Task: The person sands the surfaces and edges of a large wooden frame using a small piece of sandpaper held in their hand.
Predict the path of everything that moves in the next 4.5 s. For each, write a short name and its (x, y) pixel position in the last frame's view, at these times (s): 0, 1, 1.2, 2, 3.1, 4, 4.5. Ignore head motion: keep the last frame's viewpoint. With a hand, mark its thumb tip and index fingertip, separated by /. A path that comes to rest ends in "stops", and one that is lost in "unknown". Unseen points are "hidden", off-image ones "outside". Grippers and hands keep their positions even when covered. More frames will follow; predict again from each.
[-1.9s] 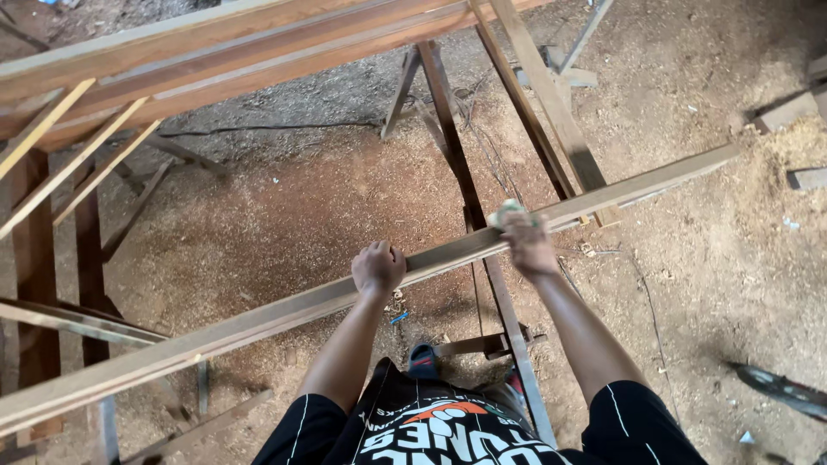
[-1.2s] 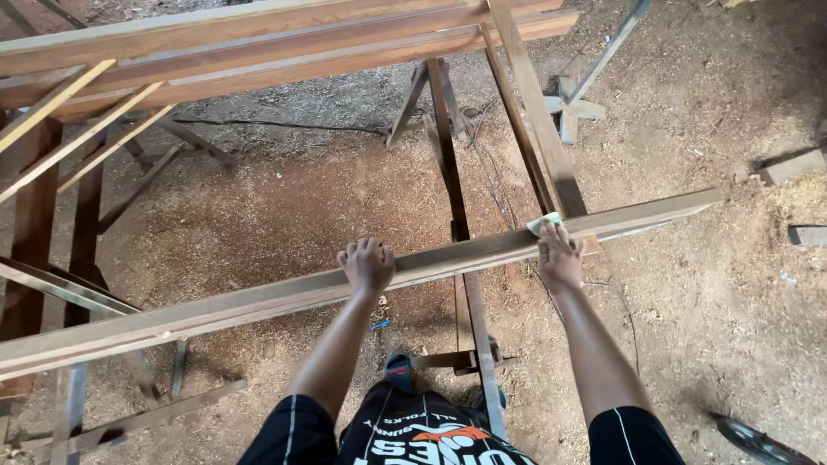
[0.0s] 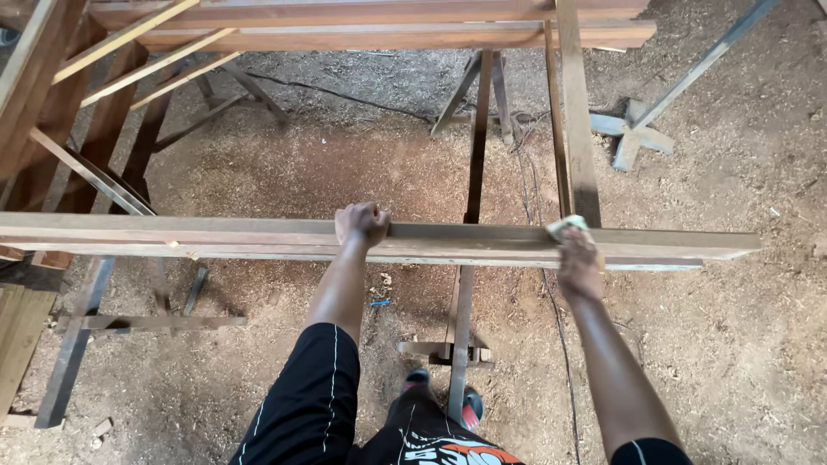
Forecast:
small folded piece of sandpaper: (567, 229) (476, 223) (459, 224) (502, 229) (537, 231) (511, 246) (494, 252)
left hand: (383, 212)/(373, 220) (380, 217)/(369, 224) (375, 211)/(363, 220) (356, 214)/(348, 221) (353, 224)/(345, 234) (351, 220)/(346, 227) (437, 224)/(428, 226)
right hand: (566, 241)/(564, 228) (472, 235)/(471, 214) (465, 240)/(458, 219) (513, 251)/(516, 231) (527, 241)/(526, 226) (516, 258)/(497, 243) (497, 262)/(492, 256)

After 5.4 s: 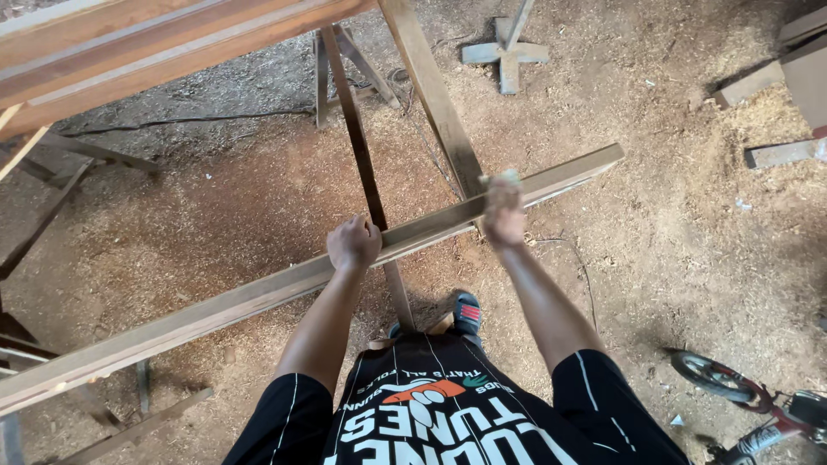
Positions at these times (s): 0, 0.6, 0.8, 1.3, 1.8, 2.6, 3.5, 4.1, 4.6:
small folded piece of sandpaper: (501, 182) (415, 202) (437, 192) (426, 203) (449, 197) (510, 192) (537, 227) (547, 245) (535, 238)
left hand: (370, 223)/(364, 234) (363, 215)/(358, 227) (358, 218)/(355, 230) (358, 224)/(355, 234) (360, 223)/(357, 235) (365, 233)/(361, 244) (406, 269)/(399, 281) (428, 274)/(420, 284) (417, 273)/(411, 285)
right hand: (492, 193)/(489, 186) (409, 196)/(420, 210) (438, 187)/(449, 202) (423, 192)/(435, 204) (449, 202)/(437, 198) (503, 201)/(497, 189) (536, 248)/(527, 238) (549, 270)/(541, 252) (529, 258)/(521, 245)

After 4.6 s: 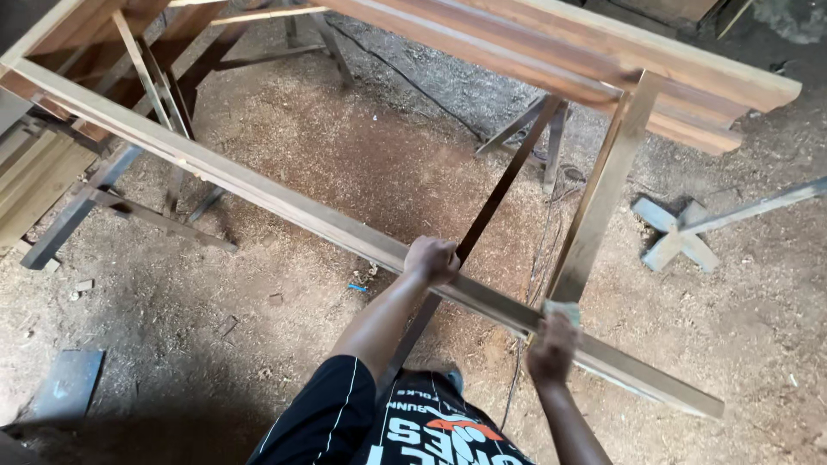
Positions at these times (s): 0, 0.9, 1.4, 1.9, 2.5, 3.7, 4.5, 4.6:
small folded piece of sandpaper: (561, 313) (579, 327) (567, 333) (579, 303) (581, 287) (610, 294) (717, 326) (706, 329)
left hand: (458, 254)/(447, 260) (448, 244)/(436, 248) (446, 230)/(444, 231) (543, 251)/(539, 253) (538, 238)/(531, 243) (531, 237)/(522, 241) (532, 244)/(521, 250) (531, 248)/(521, 255)
right hand: (544, 322)/(546, 311) (569, 341)/(564, 321) (556, 348)/(554, 329) (574, 321)/(570, 308) (579, 305)/(573, 293) (609, 311)/(596, 303) (717, 326)/(706, 323) (725, 330)/(708, 331)

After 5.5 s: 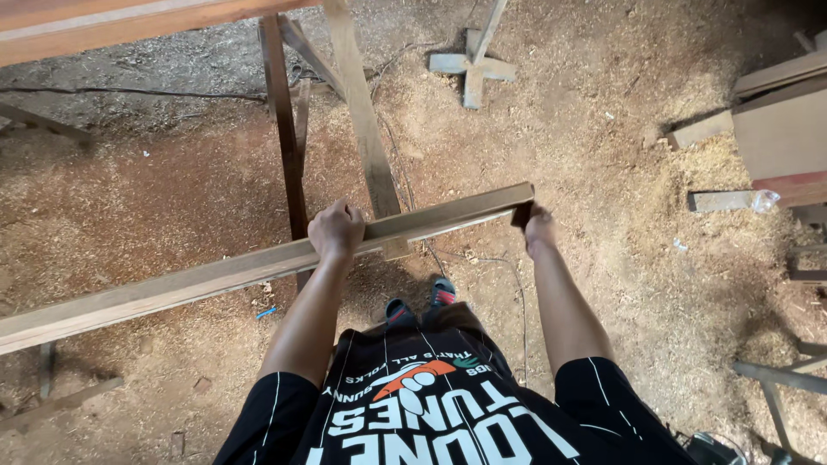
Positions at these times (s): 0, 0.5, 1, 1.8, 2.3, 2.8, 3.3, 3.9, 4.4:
small folded piece of sandpaper: (523, 214) (555, 215) (523, 194) (441, 191) (420, 182) (463, 192) (411, 208) (502, 209) (541, 248)
left hand: (352, 208)/(348, 216) (390, 220)/(385, 231) (354, 182)/(347, 190) (345, 183)/(338, 194) (336, 173)/(330, 186) (336, 179)/(330, 190) (341, 185)/(336, 198) (335, 192)/(331, 200) (424, 219)/(419, 209)
right hand: (528, 192)/(519, 194) (562, 208)/(548, 210) (535, 197)/(520, 198) (432, 197)/(435, 198) (415, 187)/(428, 202) (462, 194)/(465, 209) (407, 209)/(402, 196) (504, 218)/(497, 201) (542, 247)/(540, 251)

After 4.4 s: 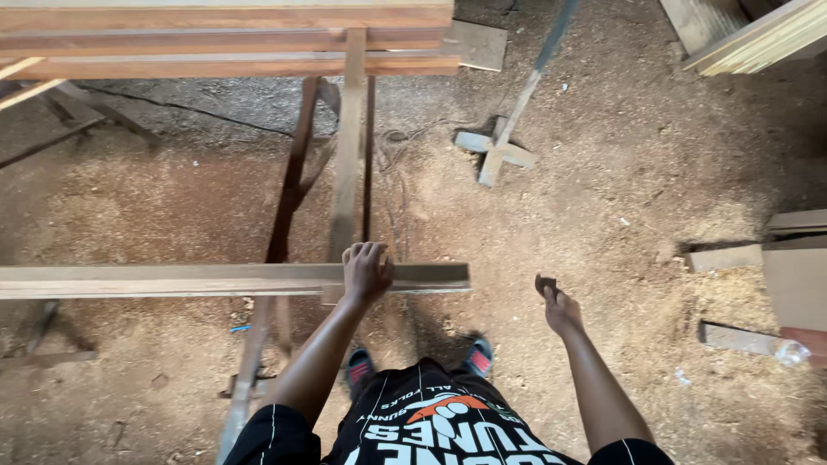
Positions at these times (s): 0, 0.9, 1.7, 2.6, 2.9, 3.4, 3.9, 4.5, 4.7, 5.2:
small folded piece of sandpaper: (547, 285) (550, 183) outside outside outside outside outside outside stops
left hand: (387, 256)/(384, 247) (473, 185)/(453, 161) outside outside outside outside outside outside outside outside
right hand: (544, 283)/(549, 289) (560, 182)/(552, 186) outside outside outside outside outside outside outside outside

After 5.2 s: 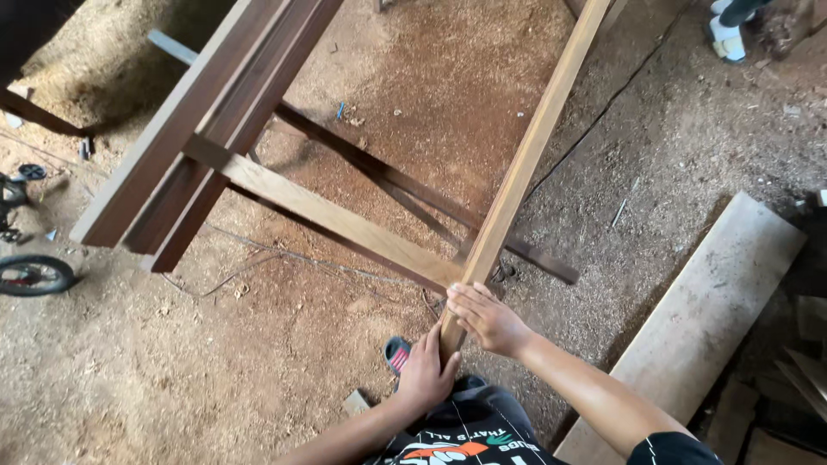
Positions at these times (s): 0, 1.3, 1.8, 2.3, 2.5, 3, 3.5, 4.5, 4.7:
small folded piece of sandpaper: (463, 292) (482, 257) (454, 302) (442, 324) (442, 326) (441, 330) (440, 334) (446, 291) (445, 297)
left hand: (458, 355)/(435, 322) (429, 317)/(424, 321) (432, 310)/(428, 311) (437, 333)/(417, 343) (443, 333)/(418, 340) (451, 330)/(419, 342) (458, 329)/(414, 348) (466, 321)/(421, 346) (467, 322)/(422, 346)
right hand: (457, 318)/(448, 298) (489, 259)/(482, 260) (452, 303)/(468, 295) (437, 318)/(457, 312) (442, 294)/(465, 288) (440, 303)/(454, 298) (440, 338)/(438, 338) (433, 310)/(446, 304) (431, 308)/(441, 308)

